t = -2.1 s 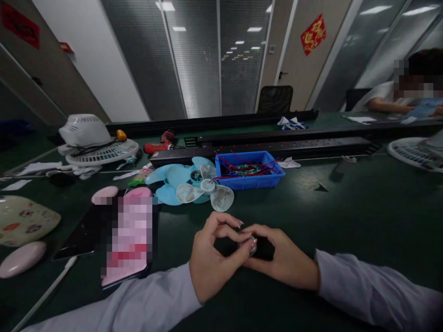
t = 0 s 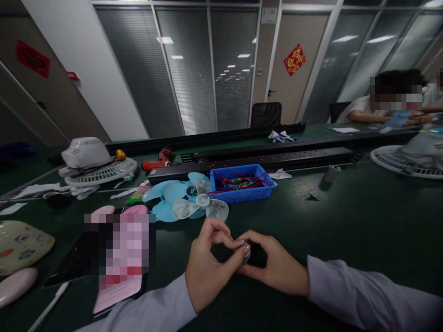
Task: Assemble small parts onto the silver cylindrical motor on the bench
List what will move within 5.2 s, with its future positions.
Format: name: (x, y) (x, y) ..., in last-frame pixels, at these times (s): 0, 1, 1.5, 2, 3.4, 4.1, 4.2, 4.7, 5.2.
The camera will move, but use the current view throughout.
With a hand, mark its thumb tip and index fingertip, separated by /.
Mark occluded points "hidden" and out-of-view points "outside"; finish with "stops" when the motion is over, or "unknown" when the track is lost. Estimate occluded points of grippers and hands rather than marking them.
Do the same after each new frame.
left hand: (244, 246)/(230, 234) (233, 251)/(215, 238) (242, 249)/(231, 234) (245, 272)/(235, 236) (244, 259)/(242, 234) stops
right hand: (237, 272)/(233, 250) (238, 273)/(235, 250) (237, 270)/(236, 250) (245, 254)/(234, 247) (286, 262)/(286, 254) (238, 247)/(236, 243) (235, 248)/(237, 245) (239, 241)/(239, 235) (289, 273)/(282, 258)

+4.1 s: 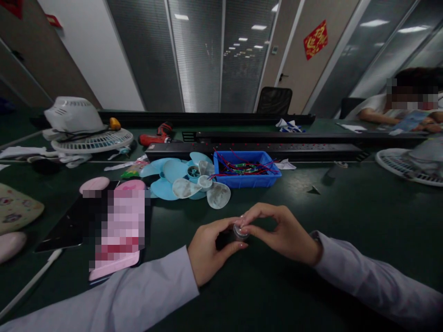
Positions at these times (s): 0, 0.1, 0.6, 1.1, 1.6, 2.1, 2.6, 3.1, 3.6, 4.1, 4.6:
right hand: (242, 231)/(241, 227) (239, 232)/(241, 229) (245, 225)/(245, 219) (287, 258)/(280, 244) (244, 232)/(246, 221) (239, 231)/(248, 224) (280, 243)/(283, 234) (282, 246)/(283, 239) (241, 231)/(245, 227) (258, 227)/(266, 220) (291, 267)/(293, 264)

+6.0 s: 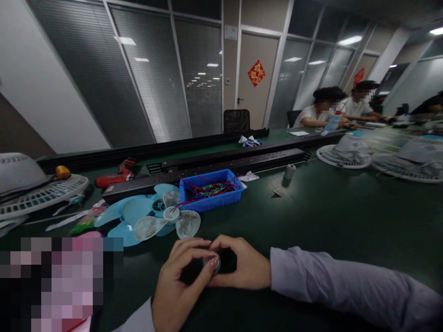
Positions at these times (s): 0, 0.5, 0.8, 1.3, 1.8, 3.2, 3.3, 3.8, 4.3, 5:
left hand: (210, 260)/(214, 259) (195, 269)/(202, 262) (183, 297)/(185, 280) (189, 267)/(197, 265) (213, 257)/(220, 255) (181, 270)/(169, 264) (178, 294)/(165, 282) (184, 276)/(179, 269) (207, 261)/(197, 248) (214, 258)/(199, 233)

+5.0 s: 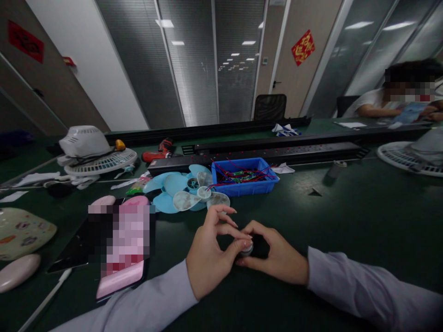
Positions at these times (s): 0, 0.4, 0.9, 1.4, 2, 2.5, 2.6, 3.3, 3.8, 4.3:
left hand: (247, 241)/(234, 215) (247, 240)/(233, 219) (248, 243)/(238, 213) (240, 237)/(235, 227) (235, 242)/(218, 226) (207, 283)/(203, 252) (206, 281)/(202, 258) (241, 241)/(231, 233) (242, 243)/(232, 227) (245, 241)/(231, 224)
right hand: (238, 266)/(242, 245) (238, 265)/(243, 246) (237, 266)/(231, 246) (237, 266)/(230, 241) (238, 264)/(232, 237) stops

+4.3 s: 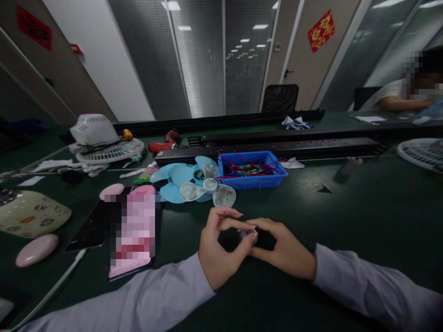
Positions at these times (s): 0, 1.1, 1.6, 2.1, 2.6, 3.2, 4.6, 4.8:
left hand: (251, 234)/(238, 216) (215, 278)/(209, 254) (239, 234)/(238, 225) (246, 236)/(246, 219) (253, 232)/(238, 218) (224, 257)/(216, 250) (245, 232)/(244, 227) (247, 237)/(249, 236)

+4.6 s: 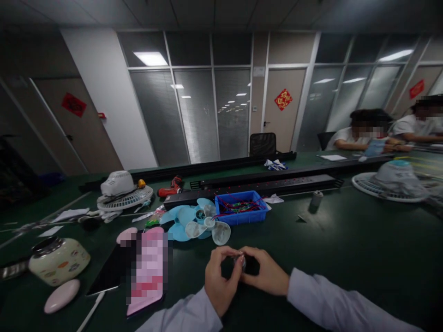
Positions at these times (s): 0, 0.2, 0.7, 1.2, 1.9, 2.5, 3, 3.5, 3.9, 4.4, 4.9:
silver cylindrical motor: (241, 263) (240, 262) (241, 277) (246, 324) (242, 330) outside outside outside outside outside outside
left hand: (237, 259)/(236, 253) (238, 261)/(240, 260) (244, 273)/(239, 261) (253, 331)/(245, 309) outside/(241, 298) outside/(240, 300) outside/(239, 303) outside/(235, 319) outside/(239, 324) outside outside
right hand: (238, 277)/(236, 263) (238, 276)/(236, 264) (236, 284)/(235, 275) (243, 318)/(239, 302) (241, 308)/(238, 296) outside outside outside outside outside outside

